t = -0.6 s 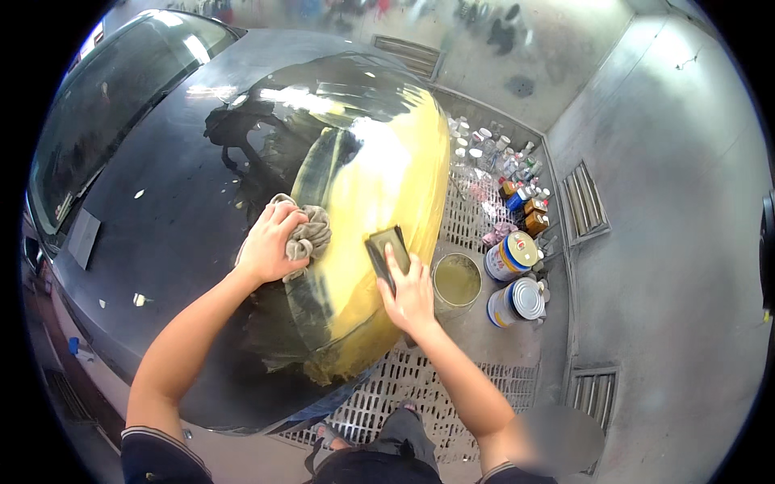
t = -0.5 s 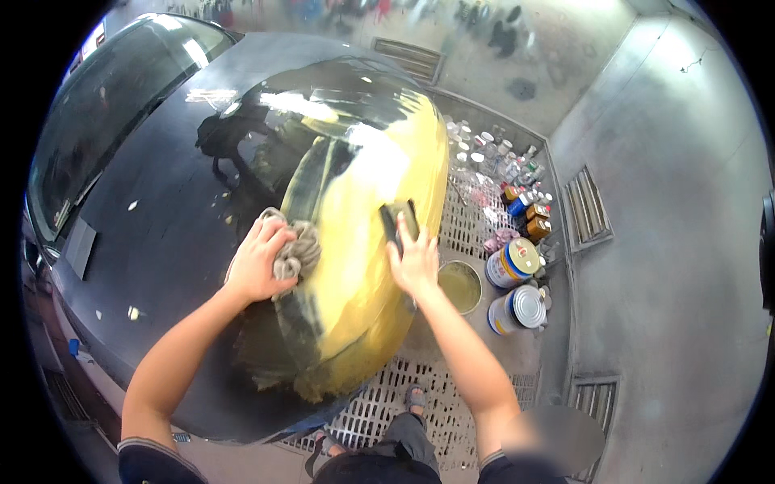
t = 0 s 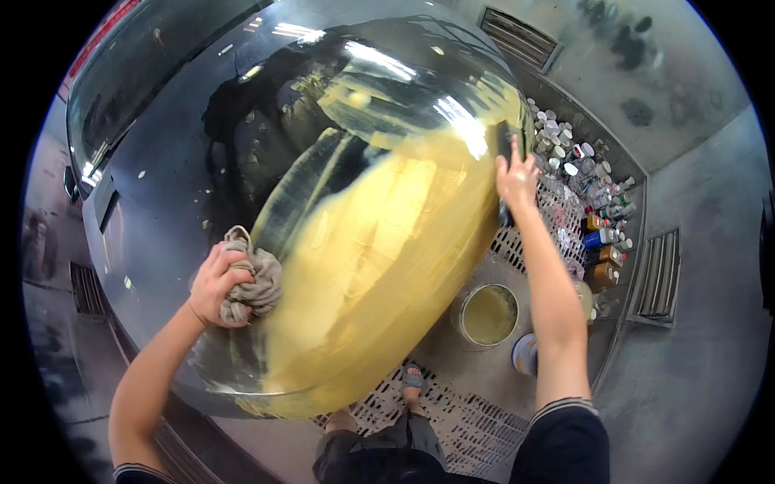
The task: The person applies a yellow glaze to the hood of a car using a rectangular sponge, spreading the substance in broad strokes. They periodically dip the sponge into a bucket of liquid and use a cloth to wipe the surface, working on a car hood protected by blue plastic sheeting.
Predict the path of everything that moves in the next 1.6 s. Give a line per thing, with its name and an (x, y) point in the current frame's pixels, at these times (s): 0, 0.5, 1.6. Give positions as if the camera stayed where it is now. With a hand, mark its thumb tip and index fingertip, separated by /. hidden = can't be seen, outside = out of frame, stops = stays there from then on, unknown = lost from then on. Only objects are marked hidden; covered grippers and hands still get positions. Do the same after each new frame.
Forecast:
gray crumpled cloth: (249, 281) (247, 279) (219, 338)
dark rectangular sanding sponge: (507, 165) (491, 142) (321, 407)
left hand: (249, 308)/(249, 278) (249, 315)/(248, 282) (332, 450)/(304, 410)
right hand: (500, 158)/(517, 138) (480, 139)/(492, 115) (332, 392)/(294, 380)

